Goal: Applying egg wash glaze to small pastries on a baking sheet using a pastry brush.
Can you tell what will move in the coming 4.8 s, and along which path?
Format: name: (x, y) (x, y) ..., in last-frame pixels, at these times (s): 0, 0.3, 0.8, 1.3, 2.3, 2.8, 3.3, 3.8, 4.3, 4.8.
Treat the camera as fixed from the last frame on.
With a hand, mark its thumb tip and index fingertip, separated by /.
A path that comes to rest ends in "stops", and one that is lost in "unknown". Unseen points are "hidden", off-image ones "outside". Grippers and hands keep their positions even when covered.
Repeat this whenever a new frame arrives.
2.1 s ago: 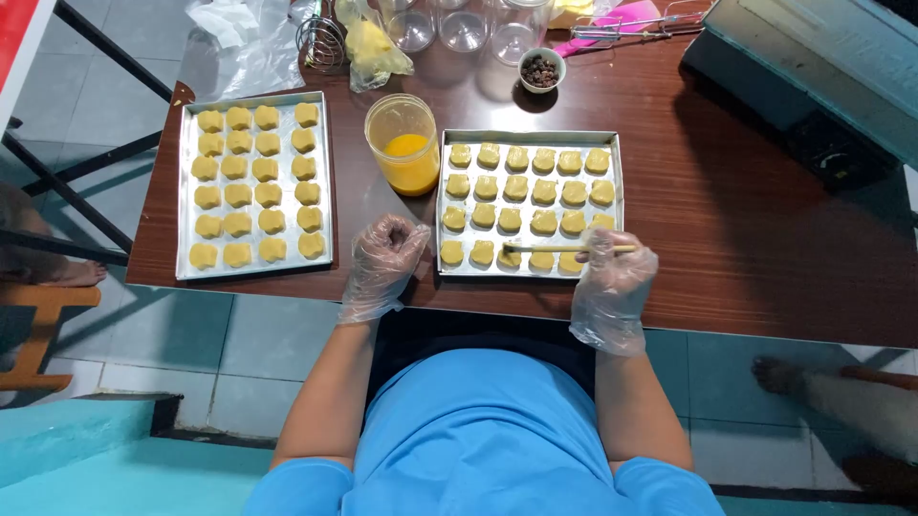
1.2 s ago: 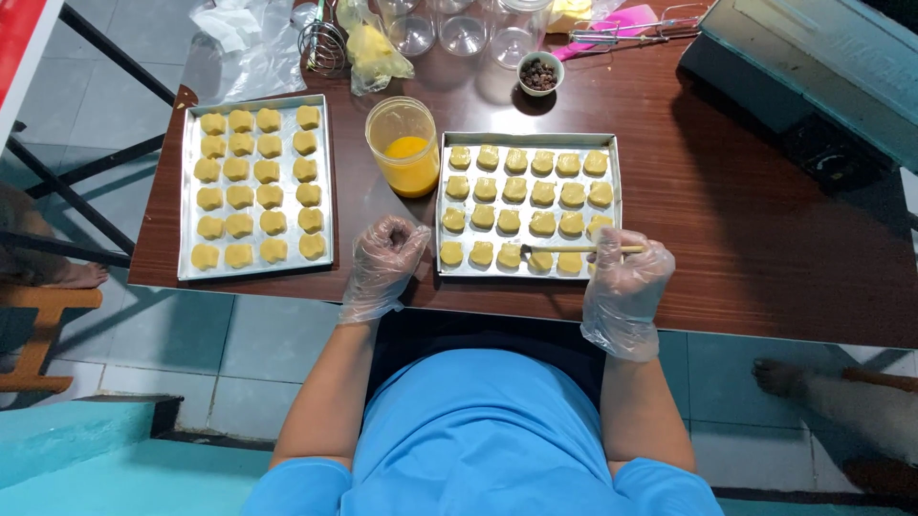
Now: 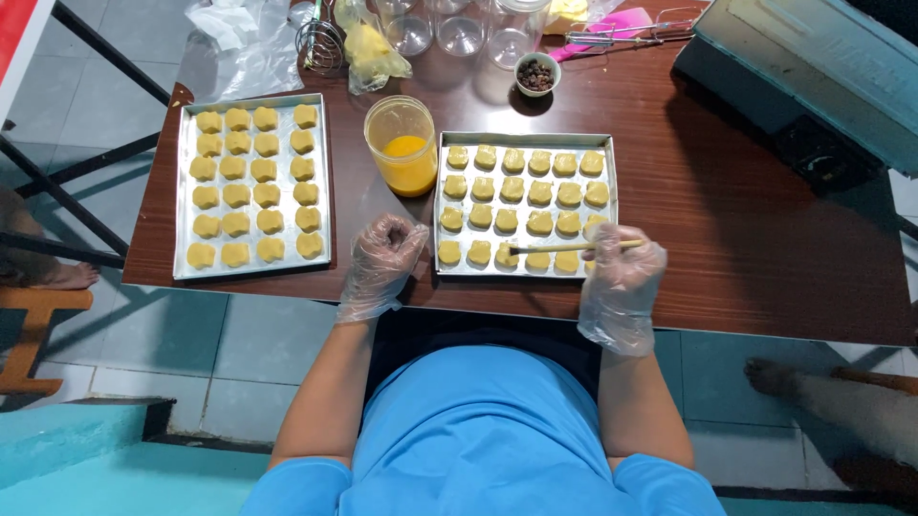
right hand: (601, 219)/(594, 232) (600, 222)/(595, 234) (582, 220)/(579, 238) (599, 218)/(591, 237) (587, 213)/(583, 230) (587, 214)/(585, 230) (614, 219)/(609, 232) (591, 223)/(590, 236) (610, 239)/(601, 251) (598, 243)/(593, 262)

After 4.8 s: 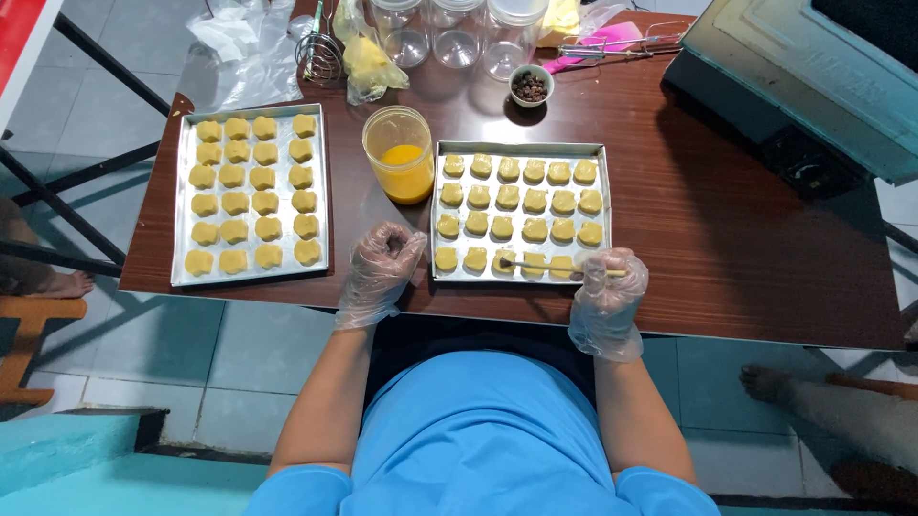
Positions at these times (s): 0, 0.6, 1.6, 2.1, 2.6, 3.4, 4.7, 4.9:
left hand: (424, 230)/(413, 235) (424, 234)/(415, 238) (426, 232)/(415, 237) (426, 233)/(416, 237) (428, 235)/(418, 237) (431, 237)/(421, 239) (418, 242)/(408, 264) (465, 365)/(464, 369)
right hand: (592, 248)/(588, 267) (607, 252)/(593, 269) (609, 244)/(590, 262) (608, 245)/(592, 267) (598, 247)/(587, 268) (600, 248)/(587, 267) (616, 252)/(595, 268) (613, 254)/(593, 271)

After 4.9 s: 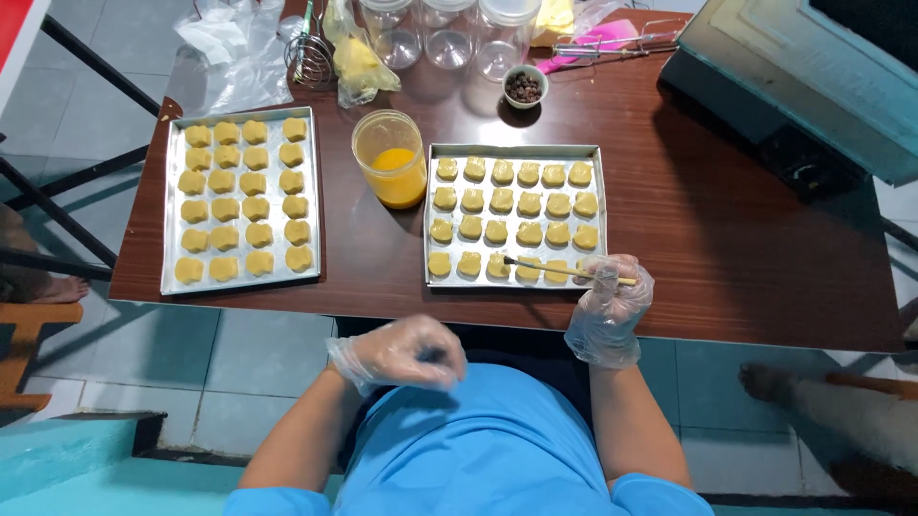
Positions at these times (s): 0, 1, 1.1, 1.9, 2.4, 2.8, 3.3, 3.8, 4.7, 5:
left hand: (459, 375)/(458, 379) (412, 347)/(407, 347) (386, 351)/(383, 352) (425, 356)/(423, 362) (381, 317)/(383, 290) (310, 222)/(329, 196) (344, 272)/(343, 234) (261, 189)/(310, 203) (407, 248)/(400, 269) (410, 240)/(405, 255)
right hand: (609, 260)/(589, 277) (605, 256)/(589, 271) (607, 256)/(590, 271) (595, 260)/(585, 275) (595, 261)/(583, 275) (608, 270)/(591, 279) (605, 271)/(591, 280) (604, 272)/(590, 280) (592, 267)/(580, 277) (587, 267)/(577, 282)

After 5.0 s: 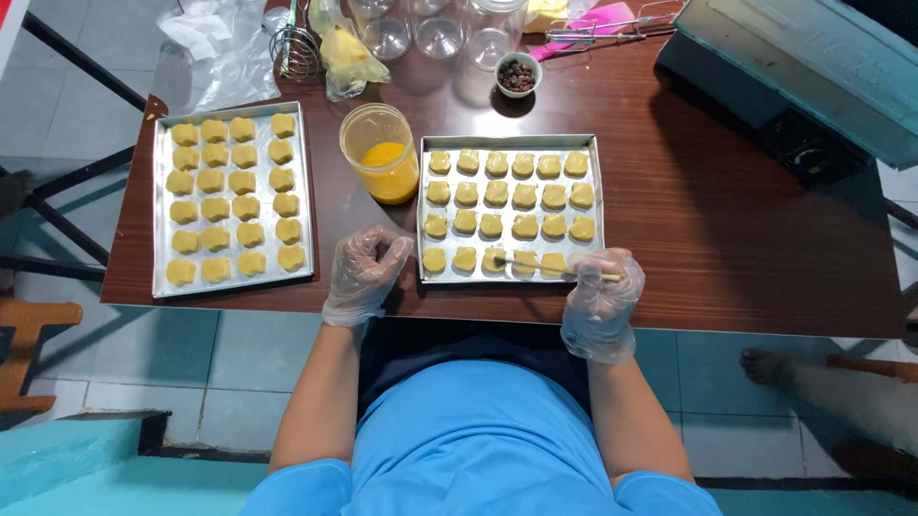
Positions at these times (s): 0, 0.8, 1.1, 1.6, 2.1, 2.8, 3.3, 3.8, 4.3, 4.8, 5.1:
wooden-handled pastry brush: (558, 269) (551, 272) (552, 269) (557, 257) (550, 269) (589, 266) (600, 262) (593, 264) (599, 260) (614, 247) (528, 169)
right hand: (587, 258)/(578, 273) (577, 265)/(565, 274) (577, 268)/(566, 273) (564, 266)/(566, 272) (567, 270)/(563, 273) (630, 245)/(607, 268) (637, 247)/(608, 264) (630, 242)/(607, 263) (636, 240)/(614, 263) (669, 249)/(633, 260) (535, 169)/(535, 164)

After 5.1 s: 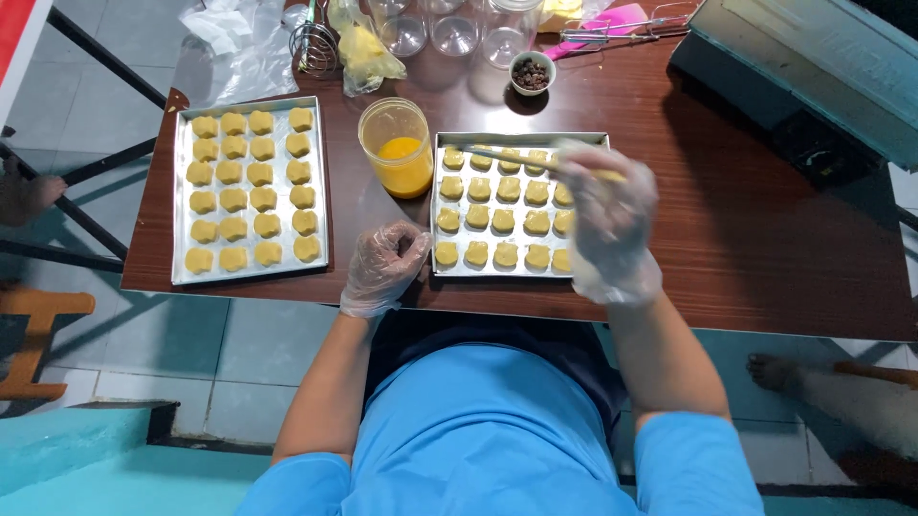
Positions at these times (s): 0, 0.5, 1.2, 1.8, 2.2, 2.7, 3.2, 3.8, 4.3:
wooden-handled pastry brush: (542, 163) (408, 126) (414, 101) (425, 113) (420, 130) (484, 116) (616, 238) (603, 241) (594, 252)
right hand: (549, 163)/(549, 159) (388, 123)/(397, 131) (410, 73)/(418, 83) (404, 110)/(412, 105) (410, 144)/(422, 131) (500, 103)/(512, 92) (664, 215)/(655, 225) (645, 227)/(636, 235) (632, 232)/(627, 242)

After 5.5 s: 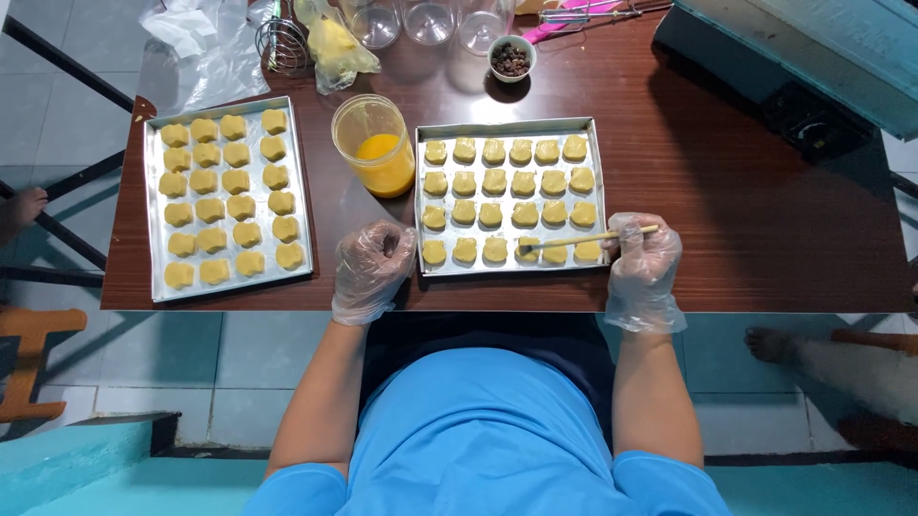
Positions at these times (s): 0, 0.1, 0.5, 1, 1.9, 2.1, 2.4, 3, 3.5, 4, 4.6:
right hand: (627, 215)/(620, 228) (643, 211)/(634, 218) (644, 213)/(636, 221) (640, 212)/(629, 221) (630, 212)/(623, 221) (646, 211)/(642, 218) (648, 212)/(635, 225) (638, 218)/(621, 232) (649, 211)/(631, 225) (638, 211)/(622, 230) (629, 206)/(614, 225)

